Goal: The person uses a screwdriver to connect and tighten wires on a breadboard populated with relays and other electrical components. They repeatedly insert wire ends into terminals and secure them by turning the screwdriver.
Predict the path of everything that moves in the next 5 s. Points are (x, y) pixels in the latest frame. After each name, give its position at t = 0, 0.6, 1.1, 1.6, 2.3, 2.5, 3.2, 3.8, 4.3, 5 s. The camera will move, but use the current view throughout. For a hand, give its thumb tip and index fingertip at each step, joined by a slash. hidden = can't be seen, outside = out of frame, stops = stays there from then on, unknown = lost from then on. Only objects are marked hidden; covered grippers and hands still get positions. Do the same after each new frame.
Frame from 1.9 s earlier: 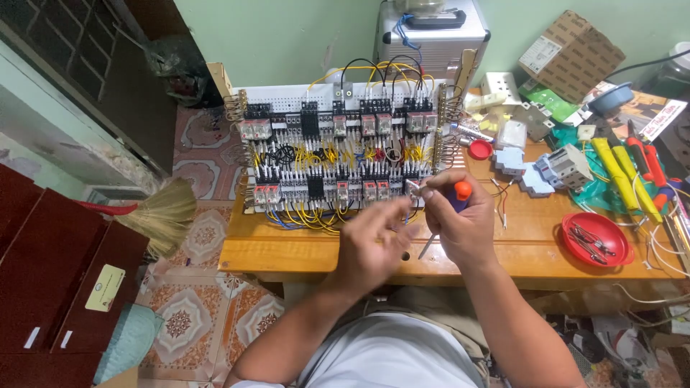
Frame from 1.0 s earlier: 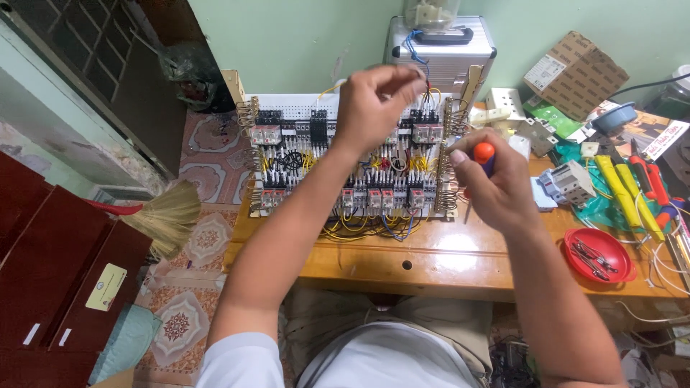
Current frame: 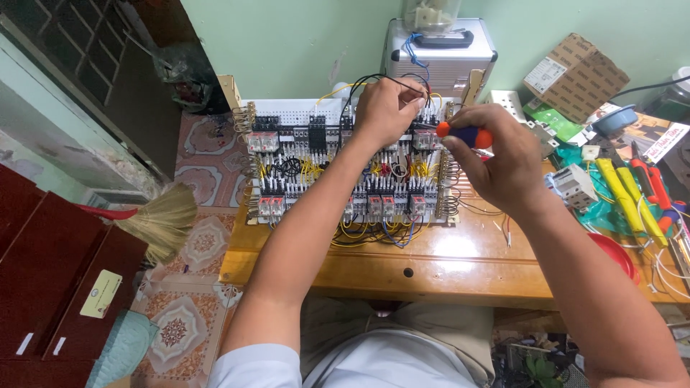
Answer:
orange and blue screwdriver: (458, 134) (433, 138) (426, 133) (423, 135) (424, 132) (432, 126) (433, 125) (434, 129) stops
left hand: (417, 104)/(425, 96) (413, 102)/(420, 101) (413, 103)/(418, 100) (414, 103)/(420, 101) (418, 101)/(418, 108) (419, 101)/(417, 105) (418, 101)/(417, 107) (419, 102)/(417, 107) (415, 108)/(415, 116) (408, 107)/(407, 122)
right hand: (448, 139)/(458, 123) (421, 140)/(432, 131) (427, 142)/(429, 136) (427, 138)/(434, 134) (422, 149)/(428, 137) (438, 147)/(426, 131) (423, 144)/(433, 132) (428, 142)/(429, 135) (423, 146)/(430, 138) (426, 143)/(431, 140)

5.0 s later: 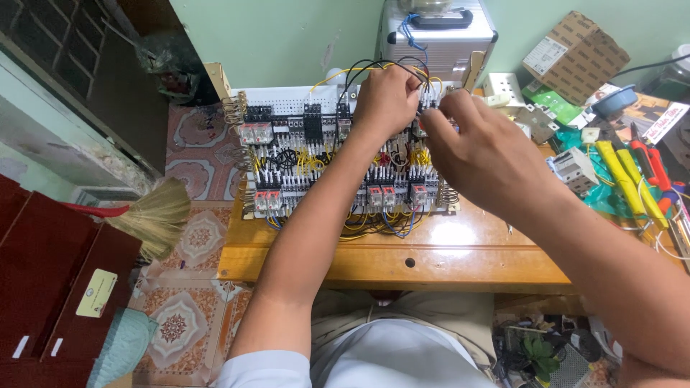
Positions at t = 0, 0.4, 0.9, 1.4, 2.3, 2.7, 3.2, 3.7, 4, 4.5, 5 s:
orange and blue screwdriver: (440, 121) (426, 126) (483, 89) (402, 98) (448, 42) (427, 52) (360, 81) (333, 122) (338, 129) (348, 143) (346, 142)
black wire with white ferrules: (363, 63) (362, 62) (369, 89) (357, 93) (319, 27) (301, 38) (275, 67) (266, 40) (268, 51) (253, 76) (250, 83)
white breadboard with relays and wiring: (346, 153) (346, 153) (346, 153) (346, 153) (346, 153) (346, 153) (346, 153) (344, 158) (349, 165) (347, 173) (344, 172)
left hand: (409, 93)/(408, 109) (408, 94)/(403, 107) (410, 110)/(408, 106) (332, 233)/(307, 205) (236, 67)/(248, 43) (252, 67)/(257, 46) (248, 76)/(247, 64) (226, 64)/(218, 46) (233, 69)/(226, 52) (232, 97)/(230, 72) (238, 103)/(240, 98)
right hand: (432, 131)/(438, 128) (423, 133)/(447, 138) (464, 73)/(492, 83) (393, 106)/(379, 85) (444, 46)/(438, 43) (404, 59)/(410, 38) (341, 99)/(345, 70) (321, 141)/(326, 110) (327, 142)/(334, 122) (339, 150)/(337, 125) (336, 149)/(334, 126)

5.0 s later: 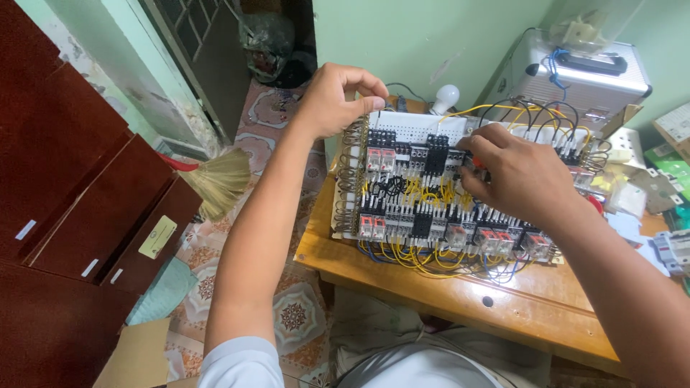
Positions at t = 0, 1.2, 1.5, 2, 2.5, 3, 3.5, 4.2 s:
orange and blue screwdriver: (477, 164) (450, 161) (396, 159) hidden hidden hidden hidden (402, 131)
black wire with white ferrules: (401, 85) (392, 96) (393, 93) (396, 92) (396, 93) (396, 93) (395, 95) (390, 97)
left hand: (383, 101)/(385, 98) (370, 124)/(374, 110) (370, 124)/(375, 109) (369, 123)/(375, 108) (367, 122)/(377, 110) (368, 122)/(376, 109) (369, 118)/(379, 109) (373, 126)/(373, 112)
right hand: (464, 169)/(465, 145) (425, 173)/(451, 131) (384, 169)/(397, 155) (342, 186)/(347, 178) (357, 171)/(350, 164) (353, 179)/(342, 169) (367, 181)/(354, 180) (420, 146)/(413, 148)

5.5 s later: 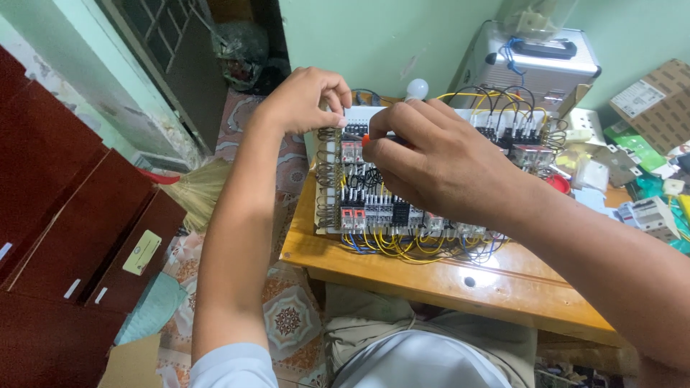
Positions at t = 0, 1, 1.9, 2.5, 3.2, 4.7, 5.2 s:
orange and blue screwdriver: (374, 140) hidden hidden hidden (469, 228) (591, 291) (634, 320)
red wire with white ferrules: hidden hidden hidden hidden (579, 245) (579, 245) (582, 261)
left hand: (344, 125)/(348, 112) (341, 123)/(348, 110) (339, 123)/(347, 112) (342, 125)/(347, 112) (345, 121)/(350, 89) (645, 372)/outside (592, 257)/(592, 233)
right hand: (385, 149)/(377, 154) (358, 163)/(350, 160) (338, 164)/(335, 151) (339, 168)/(341, 161) (460, 239)/(467, 221) (606, 289)/(597, 284) (648, 314)/(628, 311)

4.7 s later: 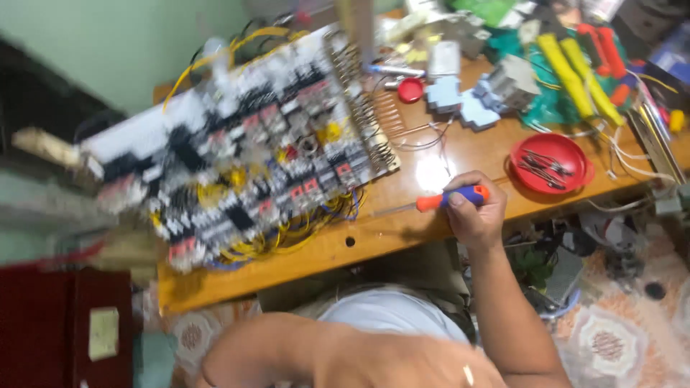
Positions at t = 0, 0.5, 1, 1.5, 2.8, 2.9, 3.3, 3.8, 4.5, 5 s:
orange and blue screwdriver: (444, 199) (475, 218) (450, 204) (392, 226) (357, 232) (358, 234) (357, 245) (350, 245) (358, 235) (357, 237)
red wire with white ferrules: (444, 145) (450, 159) (398, 180) (333, 237) (298, 243) (303, 243) (302, 248) (299, 246) (291, 229) (275, 225)
left hand: (325, 378)/outside (457, 151)/(451, 124) (381, 182)/(384, 175) (339, 256)/(333, 230) (297, 242)/(297, 238) (304, 247)/(303, 242) (301, 250)/(304, 249) (302, 257)/(299, 244) (287, 277)/(277, 259) (303, 229)/(309, 218)
right hand: (453, 192)/(450, 188) (484, 207)/(471, 210) (449, 178)/(436, 173) (364, 225)/(364, 219) (327, 230)/(324, 223) (327, 233)/(323, 225) (325, 240)/(321, 240) (323, 240)/(319, 241) (331, 225)/(329, 231) (330, 231)/(331, 231)

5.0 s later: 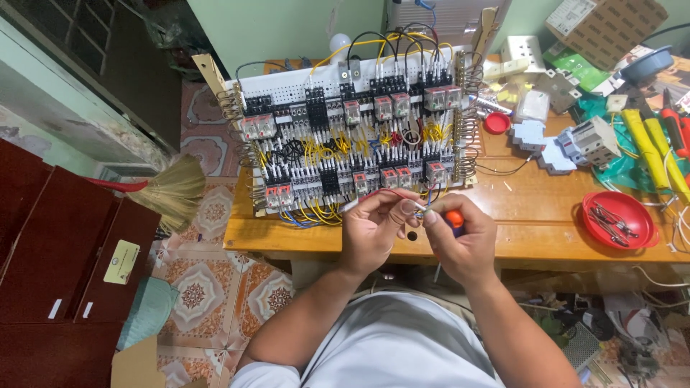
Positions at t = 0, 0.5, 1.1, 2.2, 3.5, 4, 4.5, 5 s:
orange and blue screwdriver: (454, 224) (464, 206) (457, 93) (435, 102) (424, 92) (427, 78) (416, 91) (419, 88)
red wire with white ferrules: (384, 193) (383, 28) (400, 28) stops
left hand: (412, 202)/(417, 195) (402, 57)/(399, 62) (409, 60)/(402, 68) (404, 62)/(403, 72) stops
right hand: (430, 212)/(429, 213) (447, 220)/(444, 195) (460, 101)/(478, 95) (417, 113)/(431, 102) (427, 102)/(428, 88) (417, 104)/(432, 92) (410, 105)/(429, 85) (415, 99)/(436, 90)

